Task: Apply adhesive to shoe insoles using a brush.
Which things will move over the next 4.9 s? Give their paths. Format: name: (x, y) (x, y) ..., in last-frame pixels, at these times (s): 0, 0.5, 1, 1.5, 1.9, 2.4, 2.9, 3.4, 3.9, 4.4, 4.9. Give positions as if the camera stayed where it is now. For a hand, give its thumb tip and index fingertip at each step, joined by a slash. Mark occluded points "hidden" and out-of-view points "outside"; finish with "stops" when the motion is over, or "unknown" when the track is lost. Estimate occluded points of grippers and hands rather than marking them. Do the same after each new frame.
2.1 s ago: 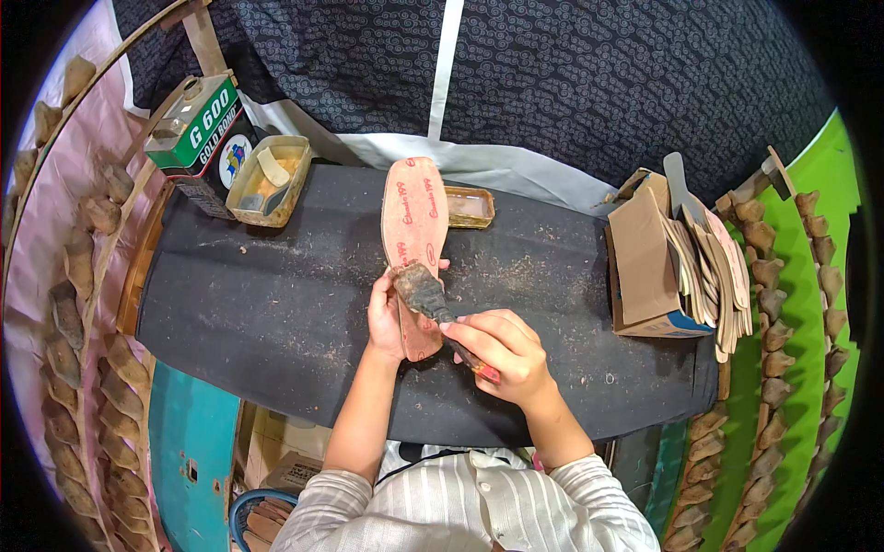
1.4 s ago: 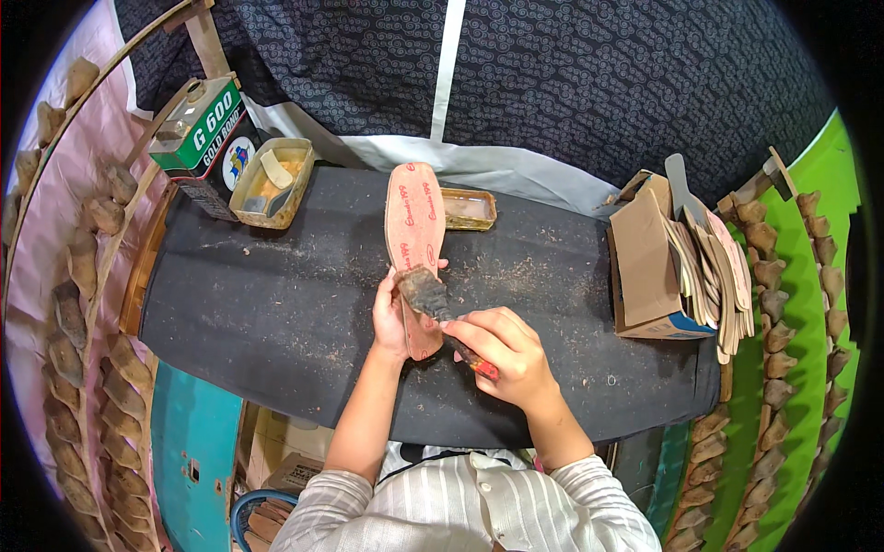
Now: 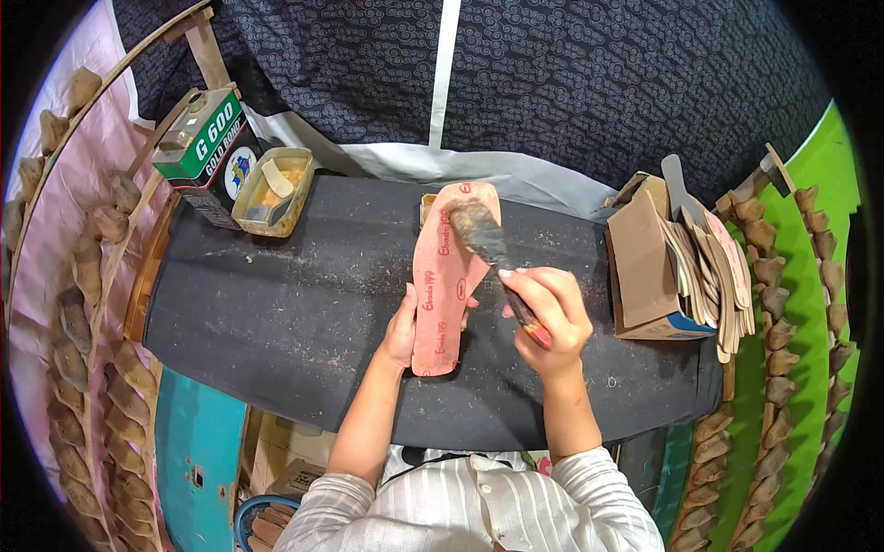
pink insole with red print: (445, 276) (445, 276) (396, 262) (394, 263) (388, 263) (398, 261) (414, 284) (384, 389) (341, 531) outside outside
glue brush with red-tipped handle: (500, 270) (512, 271) (465, 372) (485, 220) (481, 222) (469, 219) stops
left hand: (404, 281)/(460, 280) (401, 280)/(456, 279) (361, 267)/(414, 254) (359, 266)/(408, 250) (351, 268)/(404, 249) (363, 265)/(412, 246) (372, 298)/(419, 280) (378, 427)/(359, 395) (369, 551)/(344, 534) outside outside
right hand: (523, 299)/(513, 272) (525, 302)/(520, 272) (495, 381)/(472, 363) (500, 235)/(491, 216) (496, 237)/(484, 216) (509, 258)/(527, 223) (463, 301)/(466, 268) (406, 390)/(397, 376) (351, 530)/(341, 521) outside outside

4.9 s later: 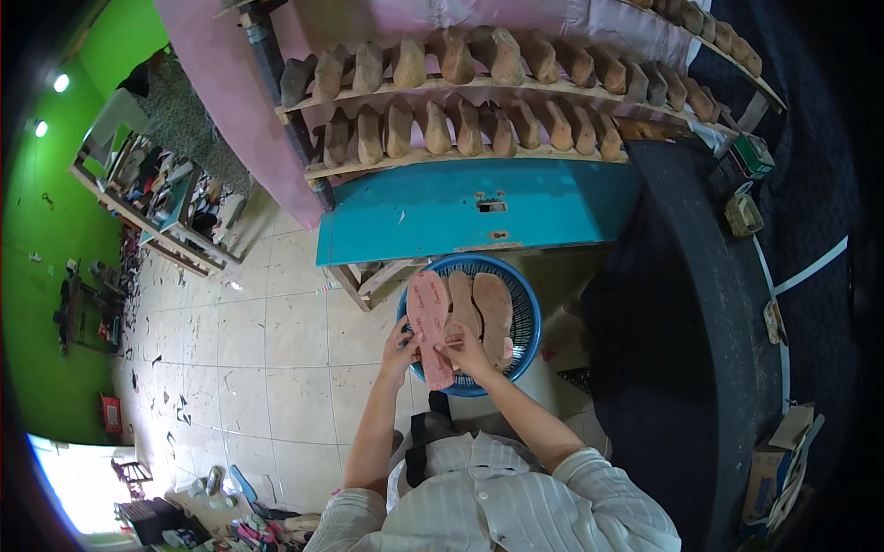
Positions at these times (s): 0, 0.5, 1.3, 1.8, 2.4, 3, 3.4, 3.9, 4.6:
pink insole with red print: (431, 327) (427, 326) (430, 323) (424, 306) stops
left hand: (422, 334)/(407, 316) (420, 331)/(410, 316) (421, 331)/(409, 316) (472, 339)/(469, 337) (663, 405)/(658, 402) (738, 407)/(737, 403) (760, 396)/(760, 392) (754, 384)/(752, 384) (728, 276)/(741, 294)
right hand: (435, 349)/(450, 322) (426, 369)/(437, 339) (435, 361)/(440, 346) (513, 362)/(518, 358) (674, 456)/(679, 457) (767, 474)/(772, 474) (784, 459)/(790, 466) (801, 455)/(812, 454) (757, 351)/(777, 342)

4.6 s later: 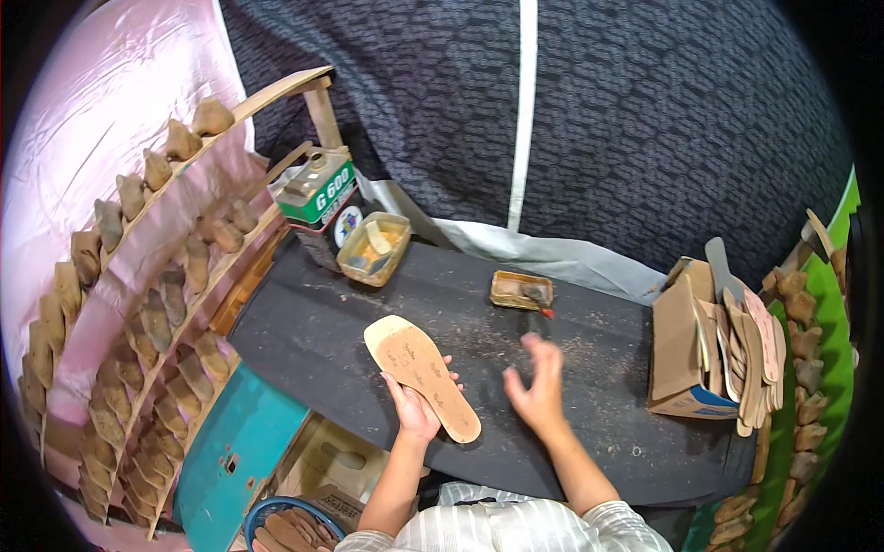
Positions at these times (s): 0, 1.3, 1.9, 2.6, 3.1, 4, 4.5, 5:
glue brush with red-tipped handle: (539, 299) (454, 332) (433, 359) (430, 353) (430, 375) (437, 357) (442, 348) (455, 339)
tan insole: (423, 377) (441, 364) (429, 364) (433, 367) (425, 359) (418, 360) (421, 362) (433, 363)
left hand: (378, 374)/(428, 349) (405, 356)/(454, 345) (394, 357)/(439, 351) (400, 358)/(439, 349) (391, 354)/(432, 341) (383, 353)/(425, 341) (386, 354)/(434, 346) (400, 353)/(449, 352)
right hand: (511, 376)/(527, 339) (457, 350)/(457, 325) (446, 375)/(428, 351) (435, 374)/(428, 349) (439, 393)/(425, 365) (443, 378)/(430, 352) (449, 369)/(439, 343) (465, 363)/(454, 334)

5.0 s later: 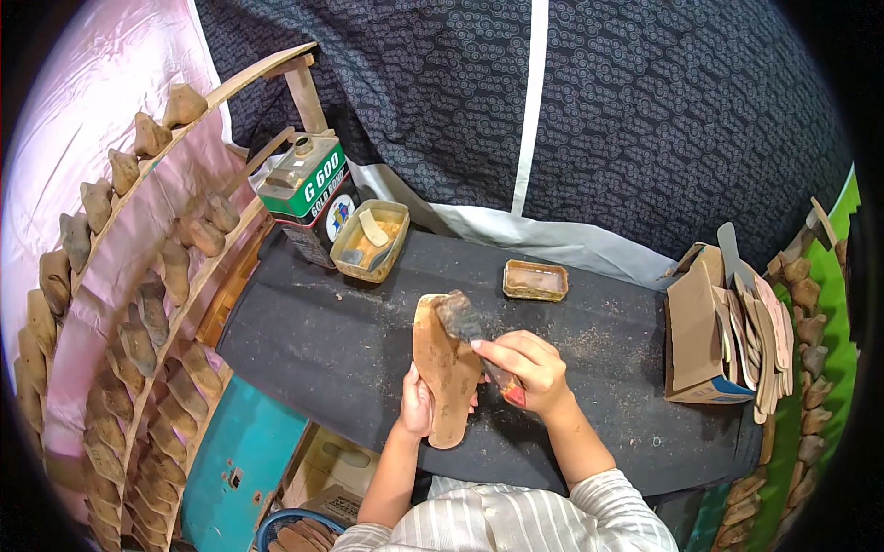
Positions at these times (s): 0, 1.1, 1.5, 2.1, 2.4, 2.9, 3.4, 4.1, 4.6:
glue brush with red-tipped handle: (481, 349) (493, 357) (499, 343) (513, 344) (513, 339) (521, 339) (518, 341) (512, 362) (486, 393)
tan insole: (447, 368) (447, 365) (444, 358) (457, 357) (463, 359) (461, 362) (458, 362) (445, 357) (433, 347)
left hand: (410, 360)/(463, 355) (407, 356)/(463, 353) (405, 346)/(464, 343) (419, 344)/(471, 337) (422, 345)/(474, 339) (421, 350)/(469, 345) (416, 351)/(464, 345) (405, 349)/(458, 341) (391, 342)/(436, 322)
right hand: (491, 373)/(481, 343) (505, 373)/(489, 347) (515, 357)/(496, 332) (521, 357)/(511, 328) (522, 351)/(513, 325) (528, 353)/(519, 324) (524, 360)/(514, 330) (521, 373)/(511, 348) (494, 403)/(481, 380)

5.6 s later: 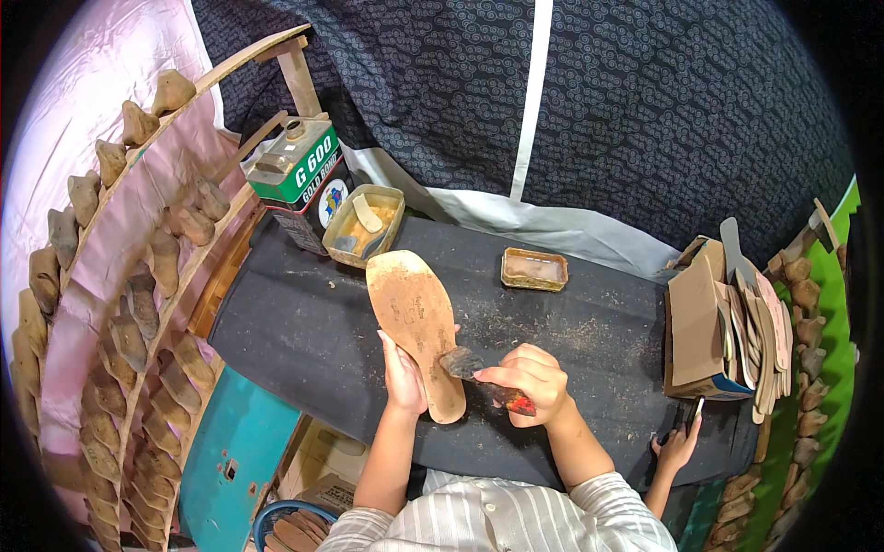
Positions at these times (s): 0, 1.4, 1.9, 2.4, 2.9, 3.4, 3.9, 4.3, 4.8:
glue brush with red-tipped handle: (488, 382) (465, 391) (466, 399) (467, 402) (471, 410) (476, 407) (477, 403) (478, 403) (471, 408)
tan insole: (418, 334) (417, 334) (410, 336) (403, 332) (377, 327) (365, 329) (360, 333) stops
left hand: (378, 330)/(423, 306) (374, 330)/(429, 310) (370, 332)/(423, 312) (362, 331)/(413, 304) (334, 339)/(372, 298) (323, 345)/(354, 300) (317, 351)/(347, 303) (314, 357)/(335, 308) (318, 360)/(339, 311)
right hand: (494, 397)/(482, 372) (475, 406)/(458, 386) (479, 407)/(460, 391) (482, 412)/(462, 399) (486, 416)/(464, 406) (491, 416)/(469, 403) (488, 413)/(469, 402) (496, 411)/(473, 402) (482, 416)/(465, 403)

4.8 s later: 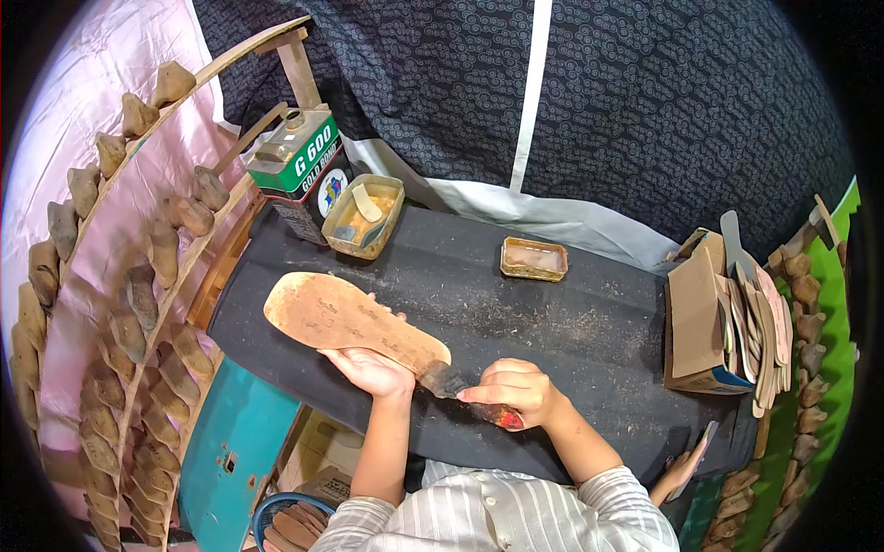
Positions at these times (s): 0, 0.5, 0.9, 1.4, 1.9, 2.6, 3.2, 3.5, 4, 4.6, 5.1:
glue brush with red-tipped handle: (471, 396) (469, 393) (483, 383) (498, 368) (498, 383) (491, 377) (498, 378) (560, 282) (560, 265) (569, 264) (488, 408)
tan insole: (355, 323) (356, 322) (370, 318) (375, 317) (364, 320) (364, 322) (361, 322) (384, 326) (425, 312) (419, 312) (376, 308)
left hand: (317, 348)/(339, 299) (315, 348)/(337, 299) (329, 339)/(360, 293) (330, 334)/(365, 288) (320, 339)/(347, 292) (318, 341)/(348, 293) (318, 341)/(340, 294) (336, 337)/(374, 295) (394, 317)/(435, 291) (386, 319)/(429, 292) (339, 322)/(396, 287)
right hand: (481, 405)/(464, 391) (484, 405)/(465, 390) (493, 399)/(479, 379) (505, 391)/(495, 368) (514, 402)/(492, 378) (500, 395)/(486, 373) (512, 395)/(493, 378) (575, 296)/(565, 278) (567, 267)/(561, 252) (579, 276)/(572, 254) (494, 420)/(481, 402)

